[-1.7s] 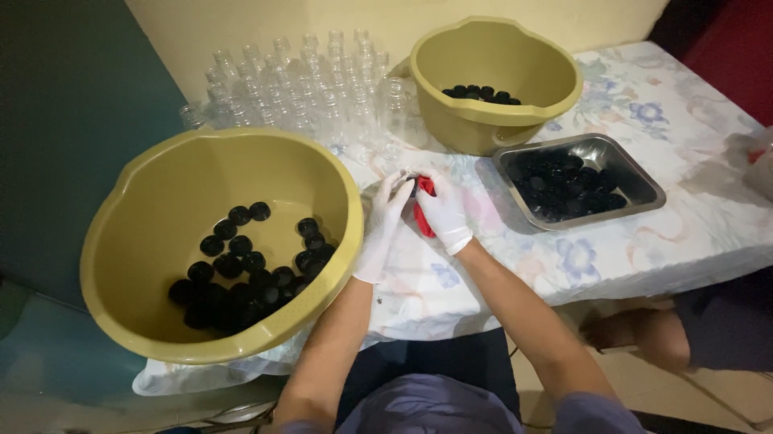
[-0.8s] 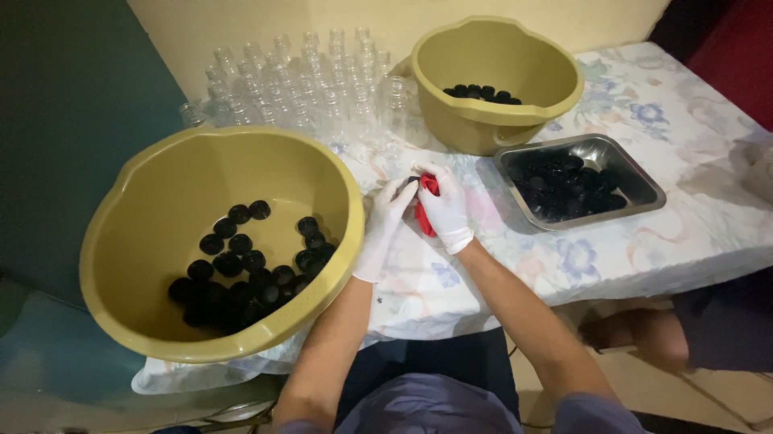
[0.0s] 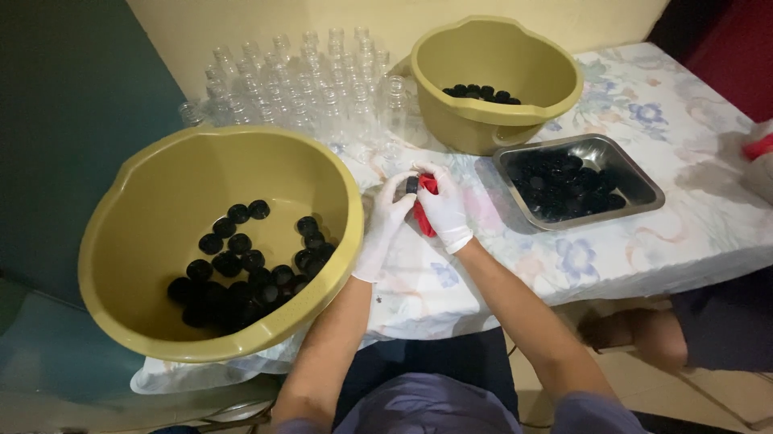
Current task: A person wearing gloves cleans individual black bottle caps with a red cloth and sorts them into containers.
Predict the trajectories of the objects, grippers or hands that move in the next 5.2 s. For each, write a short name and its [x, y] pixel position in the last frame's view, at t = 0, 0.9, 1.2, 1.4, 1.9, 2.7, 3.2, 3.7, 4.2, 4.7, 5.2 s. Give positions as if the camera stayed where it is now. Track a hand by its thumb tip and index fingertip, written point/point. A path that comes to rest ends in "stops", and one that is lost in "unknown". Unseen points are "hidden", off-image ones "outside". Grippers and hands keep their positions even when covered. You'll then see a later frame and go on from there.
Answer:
black bottle cap: [413, 184] [414, 182] [404, 178] [396, 175] [405, 179] [423, 188] [396, 189] [413, 184] stops
red cloth: [425, 205] [428, 201] [420, 203] [414, 205] [416, 208] [438, 200] [412, 214] stops
left hand: [417, 194]/[416, 171] [419, 186]/[411, 176] [405, 178]/[400, 172] [391, 171]/[390, 165] [402, 179]/[401, 171] [427, 191]/[421, 189] [409, 192]/[401, 189] [422, 189]/[417, 182] [411, 191]/[412, 182] stops
right hand: [415, 186]/[415, 165] [424, 168]/[428, 163] [410, 176]/[414, 165] [399, 185]/[404, 172] [395, 190]/[404, 182] [437, 151]/[433, 160] [403, 187]/[395, 178] [415, 170]/[408, 166] [412, 176]/[409, 165] [416, 173]/[410, 164] [410, 178]/[408, 171]

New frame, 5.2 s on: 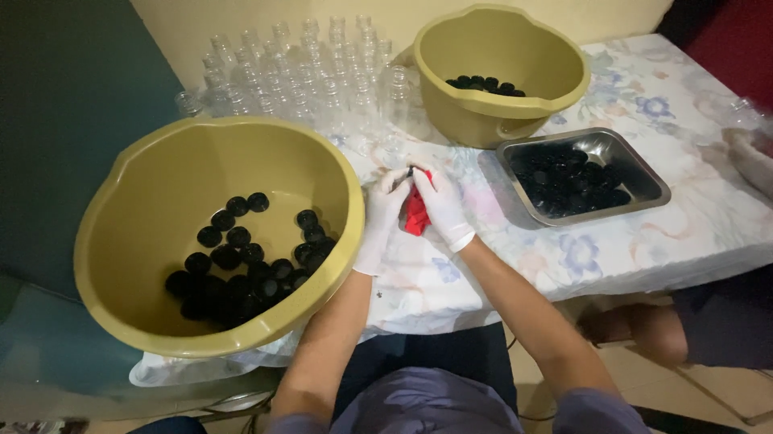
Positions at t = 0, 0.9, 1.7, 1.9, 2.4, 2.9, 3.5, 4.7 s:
left hand: [411, 179]/[411, 169] [420, 187]/[418, 175] [418, 186]/[417, 174] [417, 186]/[416, 175] [422, 190]/[419, 178] [419, 186]/[421, 176] [404, 171]/[406, 165] [411, 172]/[416, 172]
right hand: [410, 170]/[408, 163] [422, 163]/[414, 157] [422, 161]/[417, 155] [413, 166]/[411, 159] [421, 163]/[417, 155] [426, 159]/[423, 153] [416, 169]/[420, 156] [418, 165]/[418, 157]

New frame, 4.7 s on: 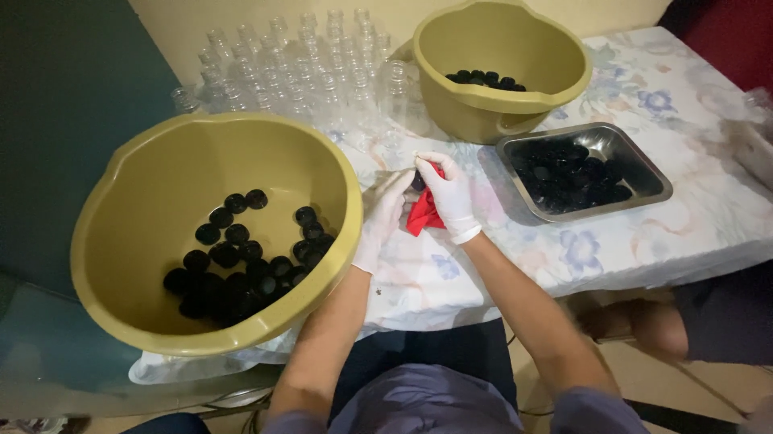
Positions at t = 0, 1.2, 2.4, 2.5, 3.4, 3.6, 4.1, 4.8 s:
black bottle cap: [418, 180] [414, 181] [427, 188] [424, 186] [421, 183] [418, 182] [411, 181] [402, 179]
red cloth: [425, 207] [422, 209] [425, 213] [425, 209] [432, 173] [418, 174] stops
left hand: [412, 169]/[418, 169] [415, 159]/[410, 171] [436, 189]/[432, 178] [430, 177]/[427, 170] [426, 172]/[422, 165] [401, 166]/[401, 166] [413, 171]/[418, 173] [400, 163]/[406, 176]
right hand: [419, 162]/[420, 154] [413, 165]/[416, 157] [421, 157]/[412, 150] [416, 156]/[412, 149] [426, 162]/[434, 151] [401, 173]/[408, 163] [393, 194]/[404, 198] [395, 194]/[407, 193]

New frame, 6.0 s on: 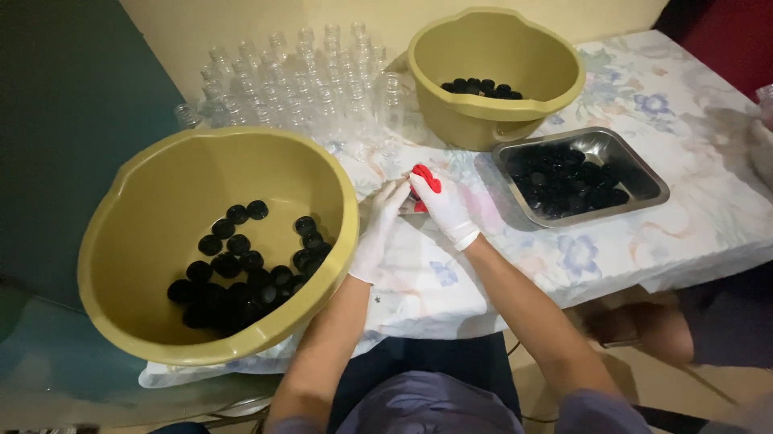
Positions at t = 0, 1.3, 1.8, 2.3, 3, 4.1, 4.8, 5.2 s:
left hand: [414, 182]/[416, 179] [422, 187]/[418, 203] [423, 187]/[419, 201] [411, 185]/[409, 201] [412, 189]/[410, 204] [408, 190]/[407, 202] [415, 187]/[417, 191] [407, 169]/[410, 168]

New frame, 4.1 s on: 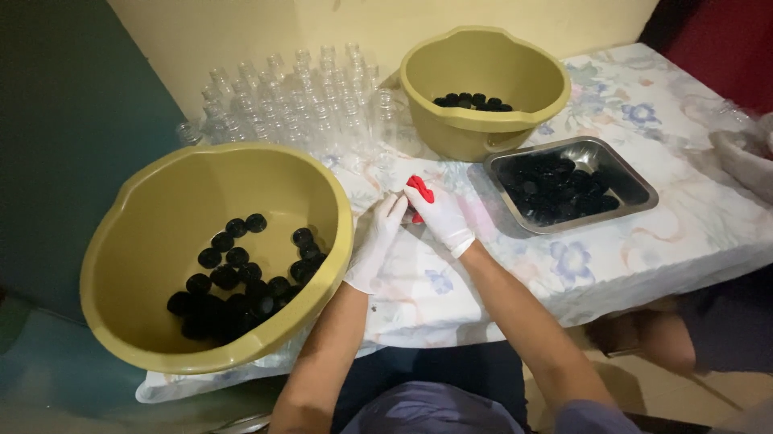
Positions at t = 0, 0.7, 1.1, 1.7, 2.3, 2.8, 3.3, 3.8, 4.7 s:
red cloth: [419, 192] [421, 191] [416, 191] [420, 190] [419, 190] [420, 195] [410, 213] [414, 217] [419, 225]
left hand: [403, 201]/[403, 212] [410, 198]/[412, 202] [402, 180]/[404, 179] [410, 191]/[410, 193] [405, 189]/[404, 181] [407, 192]/[402, 182] [387, 180]/[392, 182] [406, 190]/[410, 180] [390, 186]/[393, 175]
right hand: [402, 184]/[407, 203] [403, 185]/[405, 206] [396, 184]/[399, 203] [414, 182]/[417, 181] [413, 174]/[414, 191] [406, 189]/[421, 183] [399, 191]/[397, 187] [401, 195]/[403, 184] [412, 181]/[413, 172]

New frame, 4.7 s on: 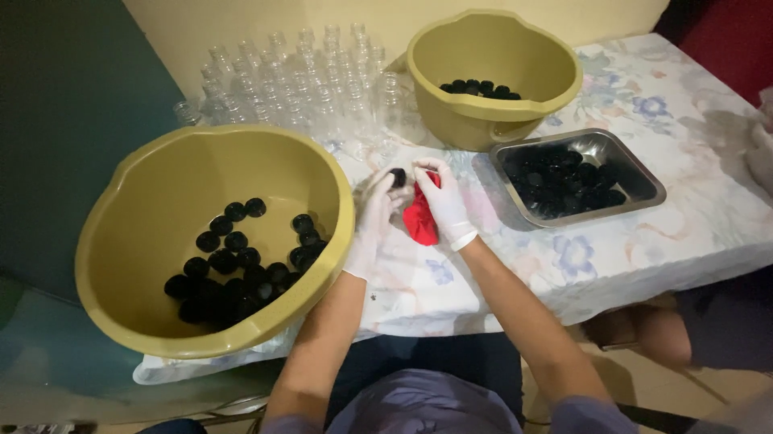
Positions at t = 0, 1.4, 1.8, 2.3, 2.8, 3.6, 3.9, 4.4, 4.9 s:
black bottle cap: [397, 177] [405, 186] [399, 181] [411, 180] [412, 176] [414, 177] [405, 180] [372, 167] [425, 158]
red cloth: [422, 215] [408, 221] [405, 222] [413, 218] [413, 213] [417, 211] [415, 213] stops
left hand: [393, 174]/[397, 163] [405, 181]/[404, 178] [399, 166]/[402, 169] [421, 189]/[414, 172] [403, 178]/[410, 164] [410, 179]/[412, 161] [405, 175]/[403, 168] [359, 159]/[372, 161] [395, 171]/[400, 158]
right hand: [416, 169]/[418, 160] [393, 197]/[406, 191] [386, 197]/[397, 188] [412, 169]/[406, 178] [410, 163]/[415, 173] [411, 164]/[411, 174] [406, 176]/[405, 180] [418, 169]/[422, 151] [409, 163]/[414, 142]

